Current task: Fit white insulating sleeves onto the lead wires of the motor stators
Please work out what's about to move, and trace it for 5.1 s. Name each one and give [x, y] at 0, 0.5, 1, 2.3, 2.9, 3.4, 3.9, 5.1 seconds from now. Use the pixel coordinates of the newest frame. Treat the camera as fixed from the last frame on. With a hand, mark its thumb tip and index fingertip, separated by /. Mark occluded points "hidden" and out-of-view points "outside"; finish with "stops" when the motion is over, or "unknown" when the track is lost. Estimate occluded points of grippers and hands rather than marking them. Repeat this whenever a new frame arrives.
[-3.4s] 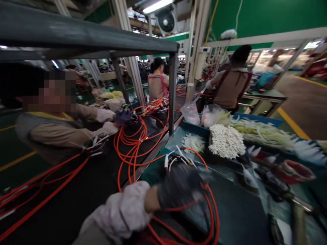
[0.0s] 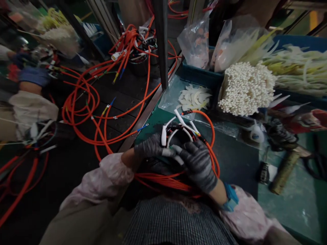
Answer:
motor stator with orange cable: [177, 142] [181, 149] [181, 150] [185, 153] [194, 149] [187, 134] [186, 130] [185, 129]
left hand: [177, 149]/[183, 127] [176, 168]/[178, 133] [175, 159]/[180, 133] [190, 171]/[180, 143] [197, 162]/[198, 137] [186, 147]/[187, 120] [185, 147]/[185, 142] [187, 145]/[186, 143]
right hand: [175, 151]/[171, 145] [182, 161]/[175, 159] [188, 168]/[176, 166] [190, 161]/[186, 150] [202, 159]/[195, 155] unknown

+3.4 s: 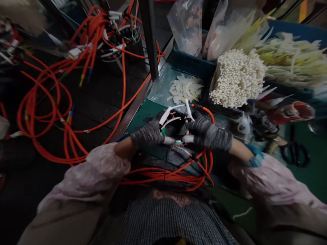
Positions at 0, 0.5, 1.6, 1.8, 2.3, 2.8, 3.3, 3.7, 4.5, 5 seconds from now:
motor stator with orange cable: [177, 128] [176, 124] [174, 123] [175, 123] [174, 124] [175, 122] [173, 123] [173, 121] [173, 123] [175, 123]
white cable tie: hidden hidden hidden hidden hidden [185, 148] [180, 139] [180, 137] [180, 138] hidden
left hand: [176, 141]/[177, 113] [175, 141]/[175, 137] [177, 139]/[176, 137] stops

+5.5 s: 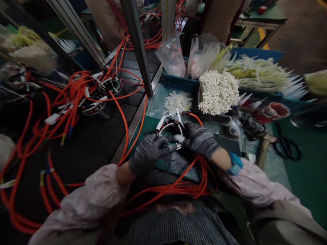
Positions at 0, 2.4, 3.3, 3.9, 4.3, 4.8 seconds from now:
motor stator with orange cable: [171, 133] [167, 140] [164, 141] [166, 140] [162, 142] [163, 140]
white cable tie: hidden [170, 162] [167, 156] [168, 150] [166, 152] [164, 153]
left hand: [166, 146]/[175, 144] [168, 156]/[164, 150] [167, 155]/[165, 153] [169, 156]/[167, 151] [167, 153]/[165, 154] [157, 133]/[156, 134]
right hand: [178, 131]/[182, 125] [178, 177]/[172, 172] [169, 145]/[166, 145] [169, 163]/[165, 158] [166, 139]/[161, 140] [231, 127]/[236, 126]

